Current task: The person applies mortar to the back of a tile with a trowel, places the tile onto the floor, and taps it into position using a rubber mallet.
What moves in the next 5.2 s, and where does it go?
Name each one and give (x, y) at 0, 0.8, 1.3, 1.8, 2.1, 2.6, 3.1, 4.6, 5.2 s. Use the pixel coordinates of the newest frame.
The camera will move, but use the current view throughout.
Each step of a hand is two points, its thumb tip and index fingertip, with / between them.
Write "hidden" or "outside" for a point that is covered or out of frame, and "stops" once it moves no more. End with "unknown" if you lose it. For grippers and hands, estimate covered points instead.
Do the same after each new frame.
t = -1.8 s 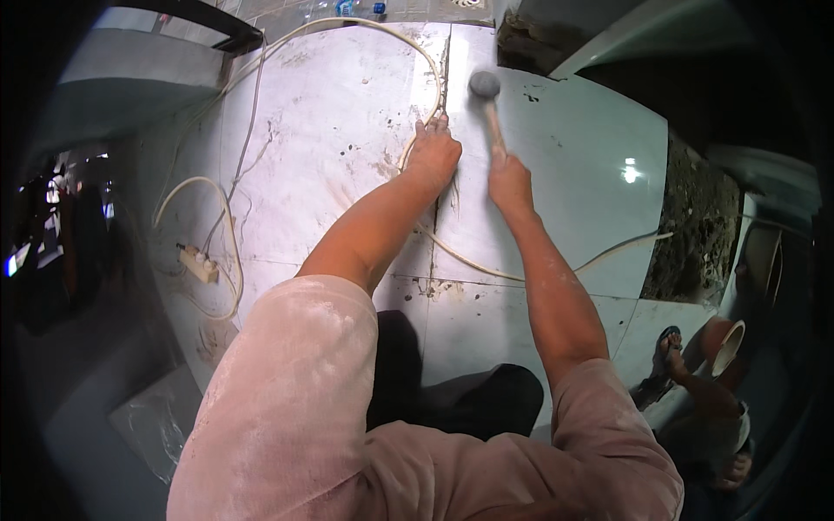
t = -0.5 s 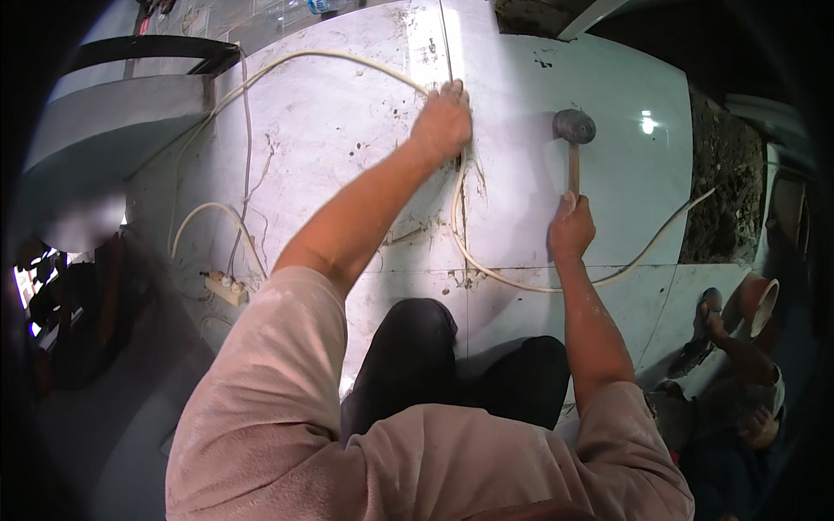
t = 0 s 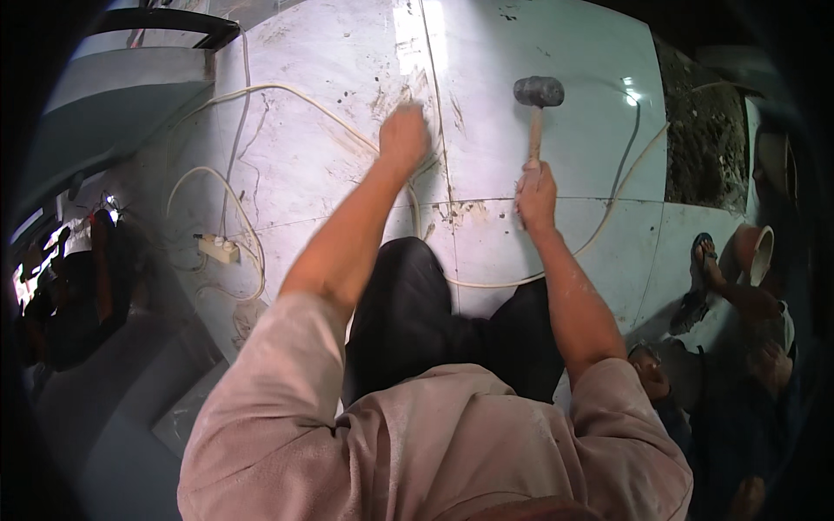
rubber mallet with wooden handle: (537, 117) (522, 65) (512, 140) (460, 197) (488, 187) (564, 166) (614, 156) (549, 85) (477, 34)
left hand: (429, 129)/(420, 111) (444, 124)/(445, 70) (441, 135)/(430, 77) (429, 128)/(424, 69) (429, 123)/(431, 65) (424, 126)/(427, 64) (430, 131)/(428, 66) (429, 134)/(426, 72) (438, 125)/(437, 70)
right hand: (531, 161)/(526, 169) (518, 89)/(513, 101) (508, 187)/(511, 194) (478, 236)/(490, 233) (491, 226)/(499, 224) (567, 198)/(610, 190) (595, 186)/(588, 185) (537, 132)/(535, 143) (483, 78)/(493, 90)

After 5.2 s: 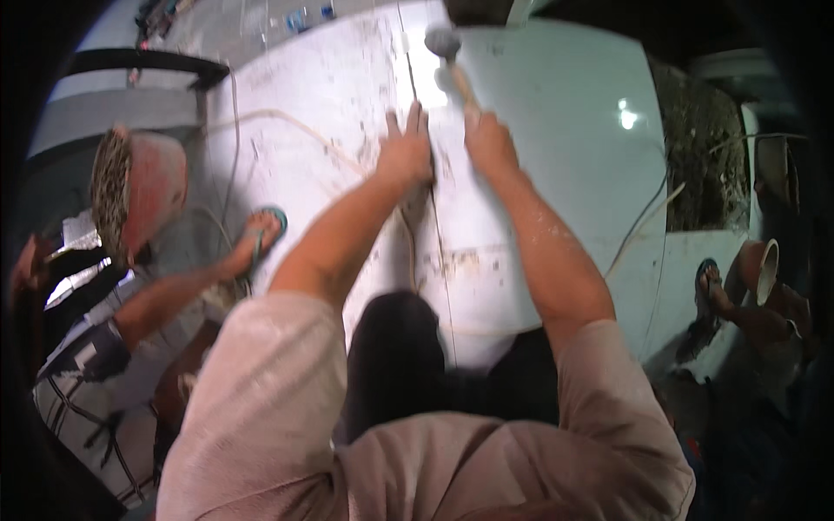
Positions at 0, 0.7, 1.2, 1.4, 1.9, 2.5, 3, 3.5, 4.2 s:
rubber mallet with wooden handle: (455, 70) (460, 221) (485, 233) (519, 245) (616, 234) (608, 205) (520, 105) (479, 82) (484, 77)
left hand: (421, 172)/(416, 112) (409, 179)/(397, 119) (416, 176)/(408, 109) (449, 196)/(444, 134) (533, 247)/(526, 177) (476, 181)/(465, 139) (419, 161)/(422, 120) (411, 146)/(416, 117) (418, 143)/(421, 118)
right hand: (464, 119)/(475, 130) (479, 271)/(488, 274) (479, 271)/(483, 277) (486, 279)/(483, 286) (579, 261)/(572, 269) (581, 238)/(576, 245) (503, 153)/(503, 165) (462, 127)/(473, 138) (467, 126)/(473, 142)

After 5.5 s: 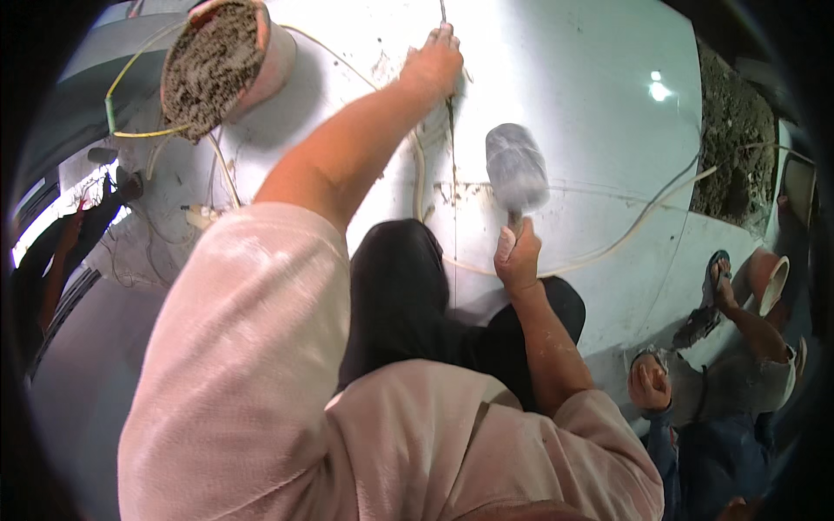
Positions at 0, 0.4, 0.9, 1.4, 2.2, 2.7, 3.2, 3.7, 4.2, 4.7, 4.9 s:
rubber mallet with wooden handle: (516, 195) (525, 144) (508, 211) stops
left hand: (445, 80)/(451, 38) (450, 75)/(457, 37) (398, 84)/(383, 55) (387, 95)/(380, 63) (383, 93)/(373, 60) (404, 83)/(385, 50) (437, 117)/(433, 40) (426, 118)/(417, 37) (414, 116)/(422, 40) (426, 98)/(433, 29) (433, 85)/(428, 25)
right hand: (496, 216)/(508, 223) (504, 187)/(515, 197) (568, 199)/(570, 189) outside (494, 120)/(495, 119) (681, 233)/(685, 233) (640, 260)/(650, 255) unknown

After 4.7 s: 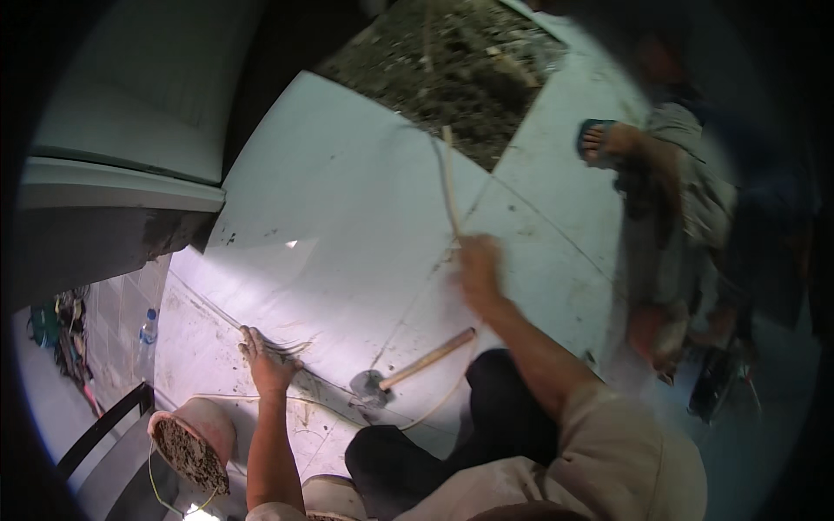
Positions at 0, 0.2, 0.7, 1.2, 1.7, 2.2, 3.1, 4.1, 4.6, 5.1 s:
rubber mallet with wooden handle: (397, 376) (397, 376) (392, 373) (318, 325) (319, 328) (376, 376) (372, 365) stops
left hand: (298, 367)/(252, 333) (294, 354)/(250, 329) (296, 362)/(272, 333) (302, 338)/(271, 316) (302, 347)/(271, 323) (306, 353)/(270, 329) (293, 340)/(267, 324) (297, 349)/(274, 331) stops
right hand: (456, 249)/(453, 243) (266, 269)/(277, 262) (405, 365)/(403, 359) (342, 335)/(353, 331) (338, 339)/(356, 338) (403, 330)/(416, 321) (408, 236)/(396, 206) (245, 226)/(237, 212) (218, 245)/(214, 234) (234, 227)/(225, 222)

